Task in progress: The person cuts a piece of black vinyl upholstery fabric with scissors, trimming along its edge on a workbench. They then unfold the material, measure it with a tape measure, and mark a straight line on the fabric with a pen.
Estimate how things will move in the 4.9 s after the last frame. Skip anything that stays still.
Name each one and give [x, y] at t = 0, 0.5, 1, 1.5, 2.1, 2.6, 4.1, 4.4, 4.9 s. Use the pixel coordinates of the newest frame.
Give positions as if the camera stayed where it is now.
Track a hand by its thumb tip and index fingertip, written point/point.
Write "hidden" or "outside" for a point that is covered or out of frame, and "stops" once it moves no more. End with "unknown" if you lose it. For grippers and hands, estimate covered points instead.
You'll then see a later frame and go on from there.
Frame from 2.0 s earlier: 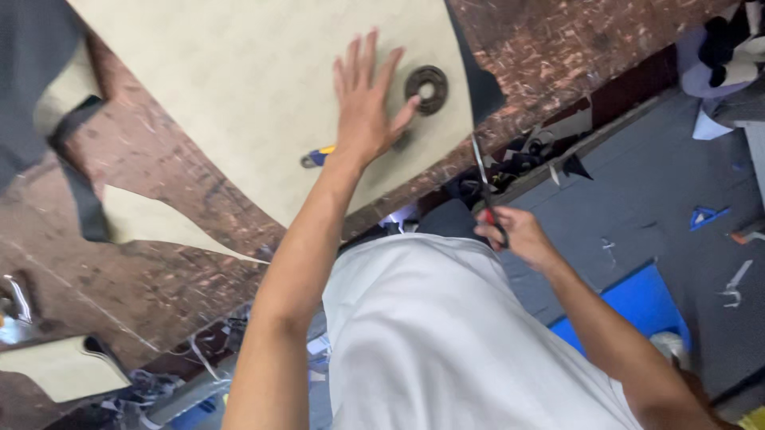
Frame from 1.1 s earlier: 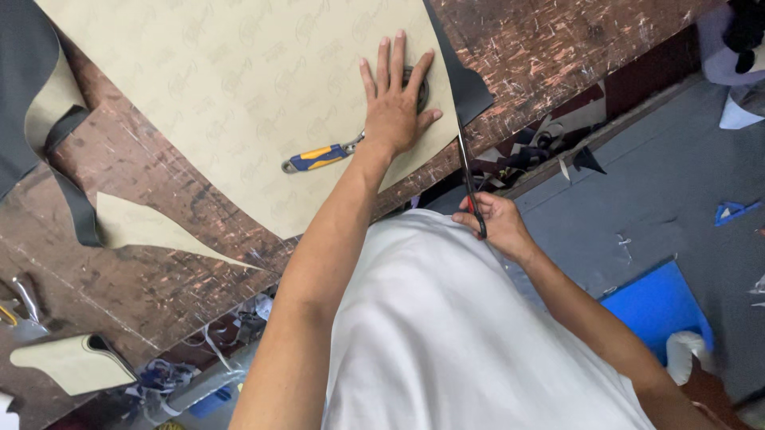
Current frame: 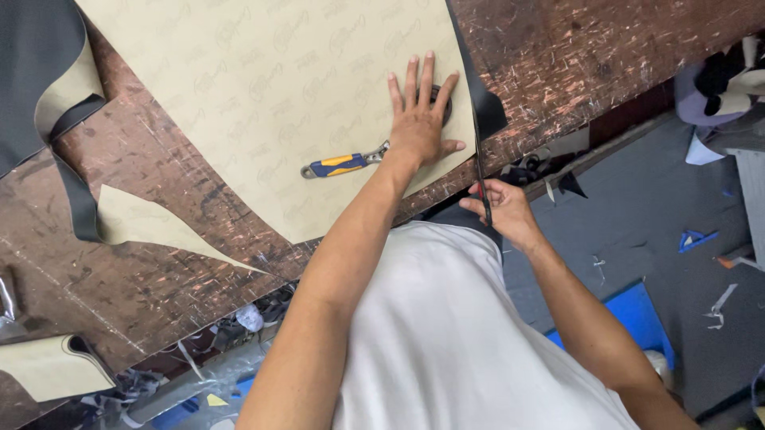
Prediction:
red and black scissors: [480, 173] [483, 171] [484, 154] [482, 146] [478, 142] [473, 144] [469, 105] [462, 87] [459, 74]
left hand: [463, 151]/[454, 71] [460, 151]/[455, 71] [461, 152]/[447, 65] [460, 155]/[442, 66] [459, 165]/[437, 78] [459, 169]/[436, 84] [413, 33]/outside [413, 31]/outside [412, 33]/outside
right hand: [462, 203]/[470, 194] [466, 201]/[473, 196] [466, 188]/[475, 182] [465, 181]/[475, 174] [464, 180]/[473, 173] [461, 181]/[469, 172] [456, 148]/[466, 138] [450, 135]/[462, 125] [449, 122]/[461, 113]

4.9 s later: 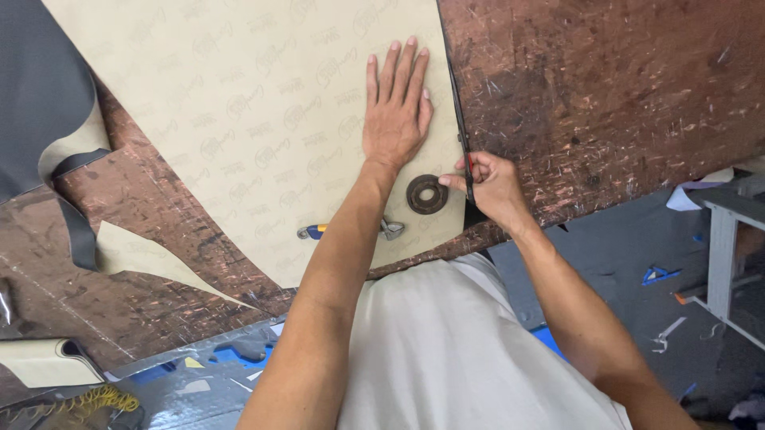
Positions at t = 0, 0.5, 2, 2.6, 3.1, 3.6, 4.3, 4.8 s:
red and black scissors: [463, 137] [449, 148] [466, 139] [464, 127] [460, 110] [457, 93] [451, 62] [449, 41]
left hand: [423, 94]/[422, 49] [398, 12]/outside outside outside outside stops
right hand: [445, 182]/[458, 173] [428, 187]/[444, 180] [448, 181]/[461, 175] [444, 171]/[460, 165] [438, 155]/[453, 149] [434, 138]/[450, 134] [428, 111]/[444, 108] [426, 94]/[443, 90]

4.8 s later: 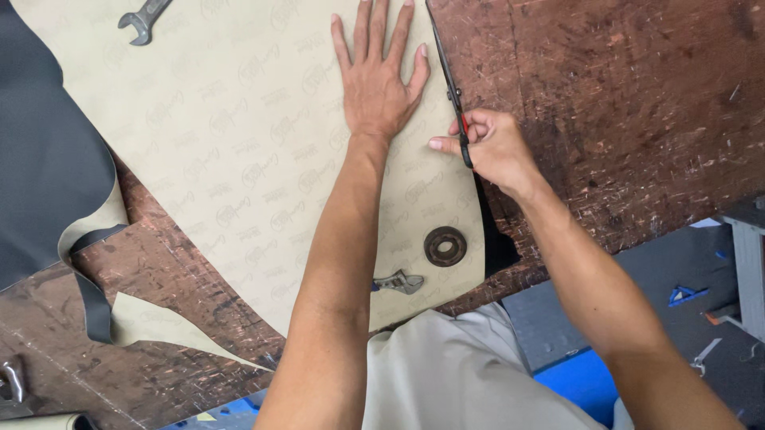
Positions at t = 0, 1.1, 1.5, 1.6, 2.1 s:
red and black scissors: [454, 94] [458, 95] [453, 79] [454, 78] [448, 61]
right hand: [435, 145]/[451, 139] [439, 143]/[451, 137] [434, 128]/[446, 123] [435, 129]/[447, 122] [429, 112]/[442, 106]

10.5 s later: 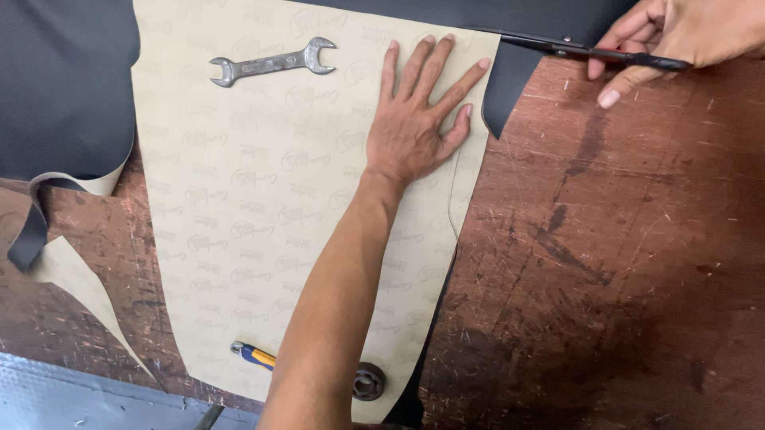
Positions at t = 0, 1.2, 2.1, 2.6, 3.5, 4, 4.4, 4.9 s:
red and black scissors: [567, 47] [519, 36] [488, 24] [460, 18] [454, 12] [426, 1] outside outside
left hand: [469, 107]/[489, 60] [484, 114]/[471, 61] [386, 88]/[362, 34] [394, 88]/[366, 31] [275, 45]/[248, 9] [279, 45]/[259, 16] [279, 42]/[257, 10] [282, 39]/[236, 5]
right hand: [603, 110]/[599, 80] [559, 102]/[559, 69] [526, 84]/[535, 44] [497, 79]/[505, 41] [491, 73]/[495, 33] [459, 67]/[464, 34] [428, 59]/[436, 20] [392, 47]/outside

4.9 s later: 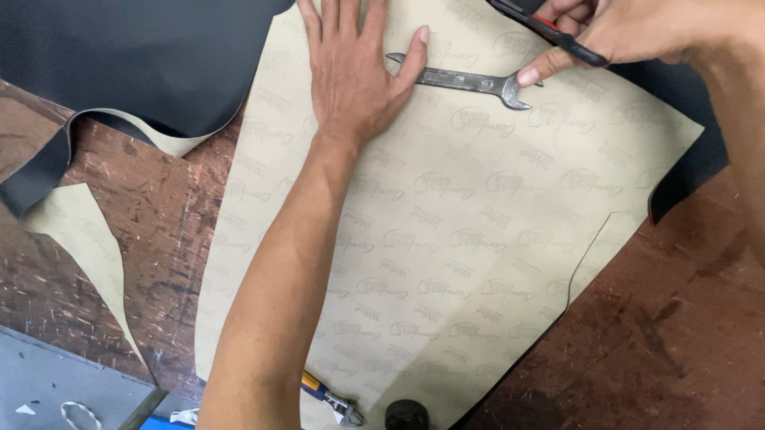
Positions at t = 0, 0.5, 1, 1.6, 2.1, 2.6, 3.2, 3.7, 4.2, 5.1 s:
red and black scissors: [512, 10] [501, 4] [522, 17] [499, 9] [509, 10] [517, 12] [520, 29] [523, 48] [591, 337] [331, 65]
right hand: [530, 81]/[551, 33] [500, 62]/[546, 41] [510, 16]/[525, 36] [486, 23]/[490, 34] [463, 38]/[489, 34] [486, 41]/[531, 36] [478, 42]/[515, 34] [509, 61]/[540, 47] [544, 362]/[554, 346] [307, 86]/[313, 105]

